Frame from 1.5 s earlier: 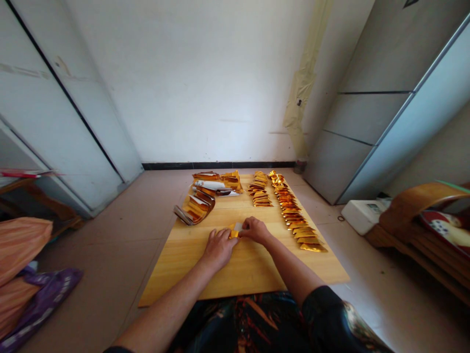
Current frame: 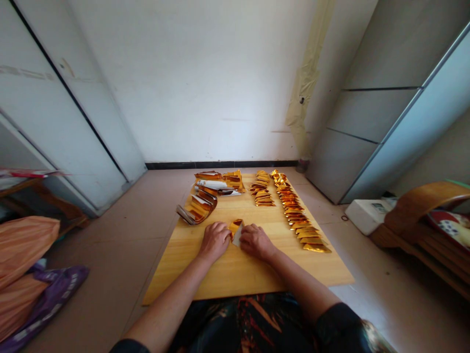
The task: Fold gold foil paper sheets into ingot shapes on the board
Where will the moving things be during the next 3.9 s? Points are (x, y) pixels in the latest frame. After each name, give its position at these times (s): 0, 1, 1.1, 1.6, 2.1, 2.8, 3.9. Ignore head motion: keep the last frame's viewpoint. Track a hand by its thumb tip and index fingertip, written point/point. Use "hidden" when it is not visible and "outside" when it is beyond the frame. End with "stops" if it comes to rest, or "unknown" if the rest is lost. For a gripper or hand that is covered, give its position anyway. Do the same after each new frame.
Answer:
right hand: (242, 243)/(240, 244) (238, 240)/(239, 239) (238, 240)/(240, 239) (238, 235)/(239, 236) (238, 232)/(239, 234) (239, 232)/(239, 233) (241, 235)/(240, 234)

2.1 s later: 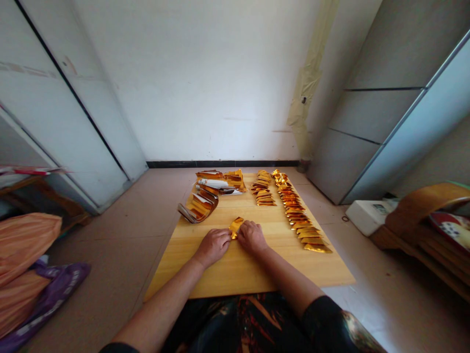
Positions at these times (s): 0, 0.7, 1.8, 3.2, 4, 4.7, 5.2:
left hand: (228, 241)/(232, 242) (226, 242)/(235, 240) (230, 241)/(233, 243) (217, 227)/(225, 223) (226, 238)/(234, 238) (227, 241)/(232, 243) (229, 236)/(231, 238)
right hand: (238, 231)/(240, 233) (239, 231)/(240, 233) (242, 235)/(240, 233) (234, 242)/(235, 245) (248, 238)/(249, 243) (243, 242)/(245, 244) (240, 241)/(246, 242)

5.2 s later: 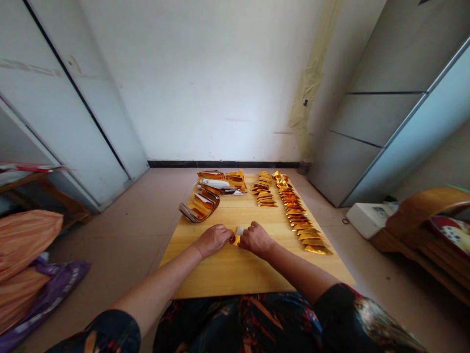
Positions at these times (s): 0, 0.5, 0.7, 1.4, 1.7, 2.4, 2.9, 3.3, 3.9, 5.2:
left hand: (230, 236)/(231, 239) (230, 241)/(234, 241) (231, 239)/(234, 240) (228, 237)/(234, 238) (229, 236)/(234, 238) (232, 230)/(237, 226) (233, 230)/(236, 225) (231, 230)/(238, 225) (229, 235)/(233, 233) (235, 233)/(232, 236)
right hand: (241, 241)/(246, 243) (241, 243)/(243, 245) (241, 243)/(242, 245) (246, 238)/(246, 241) (246, 239)/(245, 241) (249, 232)/(251, 235) (251, 230)/(252, 231) (249, 230)/(252, 232) (252, 236)/(250, 237) (249, 232)/(252, 235)

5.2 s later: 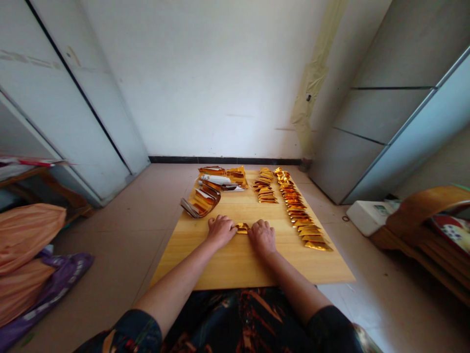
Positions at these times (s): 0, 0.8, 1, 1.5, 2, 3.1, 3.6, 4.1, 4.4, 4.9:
left hand: (236, 228)/(233, 231) (236, 228)/(232, 229) (236, 228)/(238, 224) (235, 230)/(242, 230) (233, 230)/(242, 228) (241, 232)/(243, 230) (241, 232)/(243, 229) stops

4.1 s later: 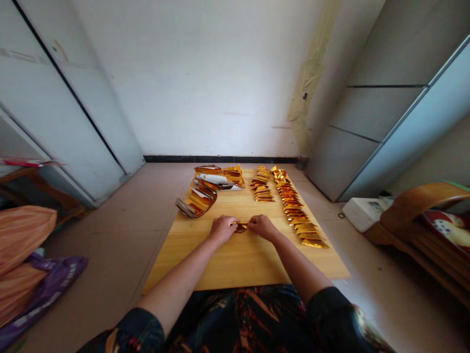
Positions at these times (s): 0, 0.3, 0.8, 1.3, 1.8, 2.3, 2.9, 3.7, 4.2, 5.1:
left hand: (234, 224)/(239, 222) (234, 224)/(239, 223) (236, 226)/(241, 225) (236, 227)/(239, 226) (237, 229)/(238, 231) (237, 226)/(239, 230) (232, 240)/(239, 238) (231, 240)/(237, 238) (222, 241)/(230, 236) (226, 234)/(231, 233)
right hand: (250, 225)/(248, 229) (250, 226)/(248, 229) (245, 225)/(245, 229) (246, 225)/(243, 230) (248, 226)/(246, 231) (247, 229)/(246, 232) (250, 237)/(248, 235) (246, 229)/(242, 233) (240, 234)/(240, 231) (230, 235)/(241, 226)

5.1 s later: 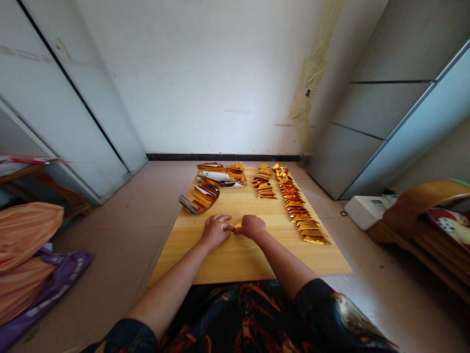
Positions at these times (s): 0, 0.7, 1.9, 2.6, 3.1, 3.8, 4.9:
left hand: (229, 231)/(233, 229) (228, 230)/(234, 229) (233, 229)/(234, 231) (232, 226)/(235, 228) (235, 224)/(234, 226) stops
right hand: (232, 232)/(243, 223) (244, 232)/(244, 228) (255, 229)/(251, 227) (249, 226)/(250, 228) (251, 224)/(250, 225) stops

